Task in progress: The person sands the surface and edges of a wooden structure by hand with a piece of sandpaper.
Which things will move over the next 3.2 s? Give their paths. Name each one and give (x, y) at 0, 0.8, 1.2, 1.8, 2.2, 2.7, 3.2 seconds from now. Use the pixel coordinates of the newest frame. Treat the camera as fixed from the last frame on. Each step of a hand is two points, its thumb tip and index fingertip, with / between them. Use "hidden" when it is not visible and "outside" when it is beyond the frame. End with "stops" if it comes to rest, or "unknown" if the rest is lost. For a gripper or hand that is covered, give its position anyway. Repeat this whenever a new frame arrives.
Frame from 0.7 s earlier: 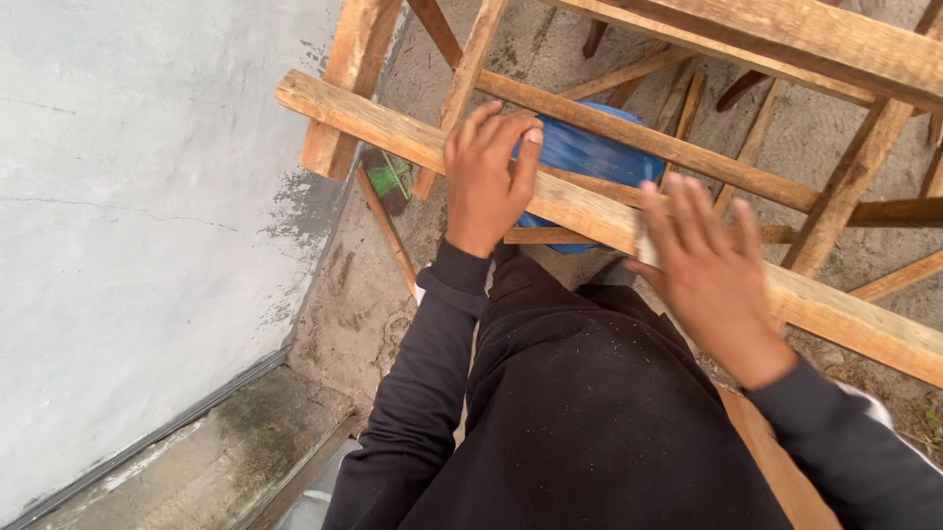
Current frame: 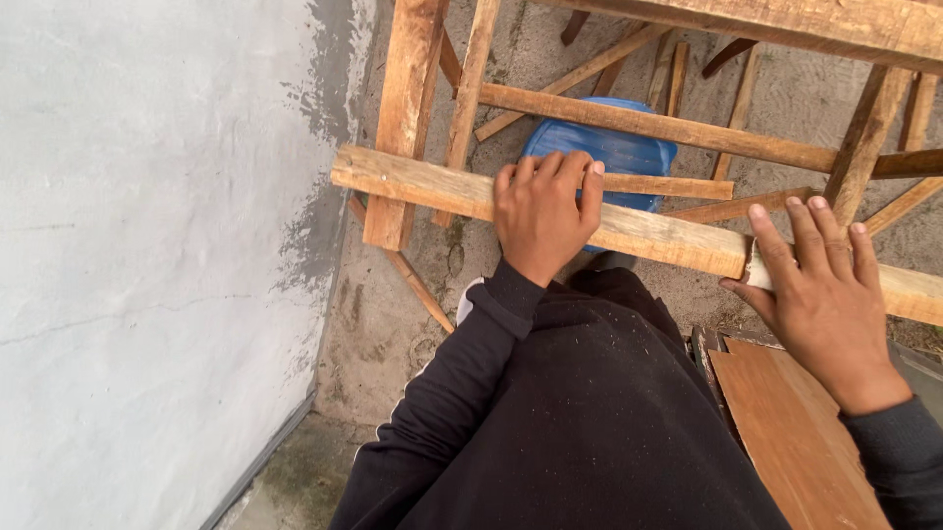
small piece of sandpaper: (769, 265) (649, 221) (663, 208) (665, 215) (676, 223) (653, 220) (633, 218)
left hand: (594, 169)/(584, 171) (595, 148)/(586, 154) (539, 145)/(538, 140) (492, 128)/(493, 135) (486, 136)/(488, 139) stops
right hand: (722, 291)/(746, 209) (614, 256)/(618, 179) (622, 239)/(623, 156) (611, 241)/(651, 158) (612, 205)/(668, 182) (631, 175)/(655, 149) (609, 173)/(651, 142)

